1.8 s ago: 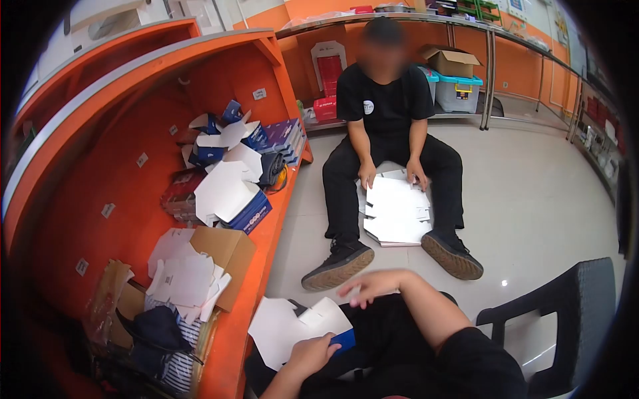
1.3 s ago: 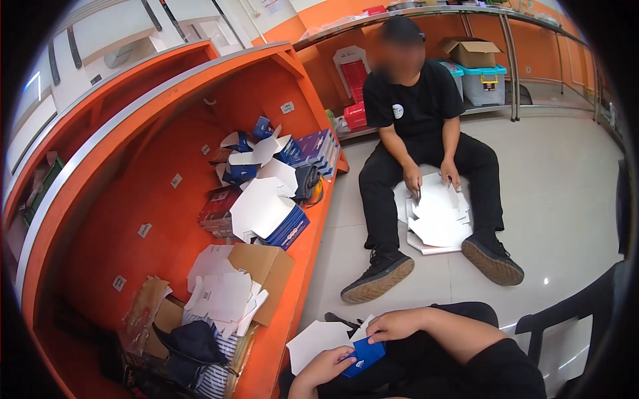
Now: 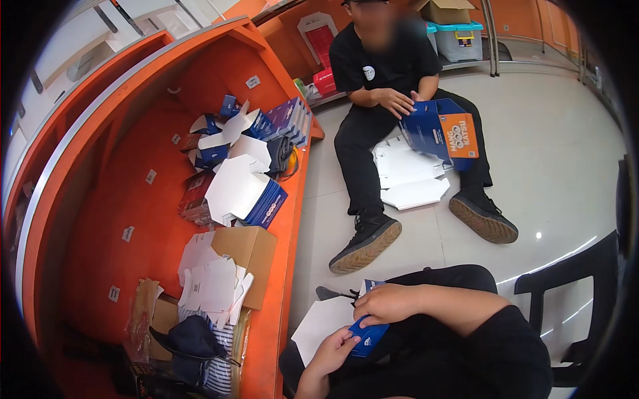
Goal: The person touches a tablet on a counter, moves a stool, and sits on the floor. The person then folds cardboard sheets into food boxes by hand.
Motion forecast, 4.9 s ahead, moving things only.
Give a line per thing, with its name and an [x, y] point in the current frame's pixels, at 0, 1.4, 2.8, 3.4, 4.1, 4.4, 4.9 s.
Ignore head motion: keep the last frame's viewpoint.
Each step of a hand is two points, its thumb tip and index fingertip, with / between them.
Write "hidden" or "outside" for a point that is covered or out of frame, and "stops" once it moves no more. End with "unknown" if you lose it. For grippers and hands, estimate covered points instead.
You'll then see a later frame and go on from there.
blue and white cardboard food box: [341, 321] [342, 291] [331, 283] [331, 245] stops
left hand: [359, 338]/[362, 336] [334, 316]/[338, 304] [320, 300]/[318, 292] [320, 276]/[302, 256] [329, 286]/[313, 275] stops
right hand: [365, 327]/[363, 320] [364, 320]/[334, 309] [362, 312]/[340, 282] [364, 279]/[353, 268] [358, 293]/[347, 297] stops

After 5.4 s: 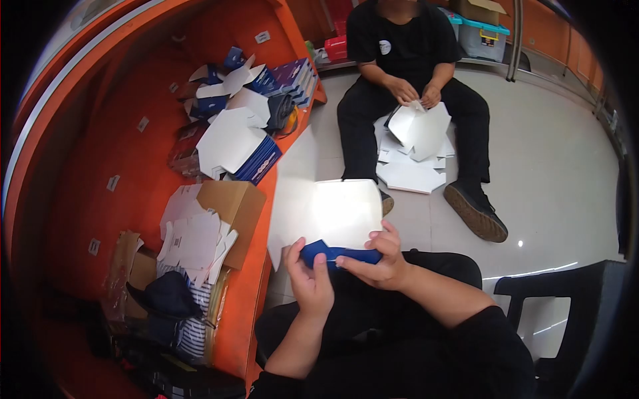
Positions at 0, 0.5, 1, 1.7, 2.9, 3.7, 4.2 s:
blue and white cardboard food box: [329, 211] [333, 211] [336, 208] [348, 211] [338, 257] [337, 270] [335, 272]
left hand: [320, 257]/[300, 239] [327, 256]/[305, 235] [318, 249]/[306, 234] [327, 253]/[323, 238] [308, 254]/[300, 244] [316, 265]/[308, 261] [313, 270]/[306, 259]
right hand: [353, 263]/[342, 266] [350, 260]/[341, 261] [356, 261]/[341, 264] [355, 260]/[342, 261] [354, 231]/[349, 222] [353, 247]/[350, 240] [352, 256]/[342, 240]

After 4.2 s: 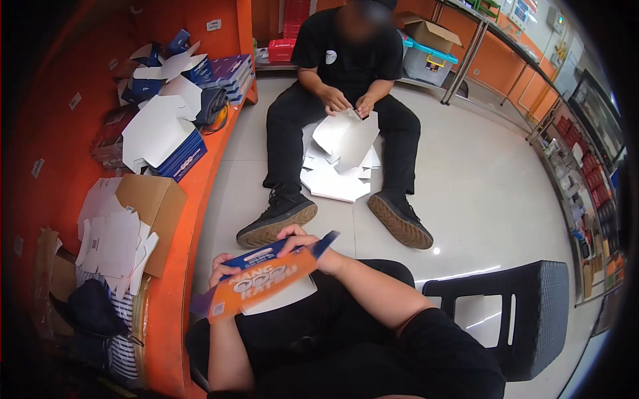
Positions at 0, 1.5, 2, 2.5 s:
blue and white cardboard food box: [268, 281] [233, 236] [241, 235] [251, 214]
left hand: [244, 279]/[235, 267] [201, 261]/[217, 254] [220, 264]/[222, 260] [259, 281]/[247, 258]
right hand: [286, 264]/[274, 247] [276, 297]/[261, 270] [269, 312]/[252, 286] [296, 262]/[291, 255]

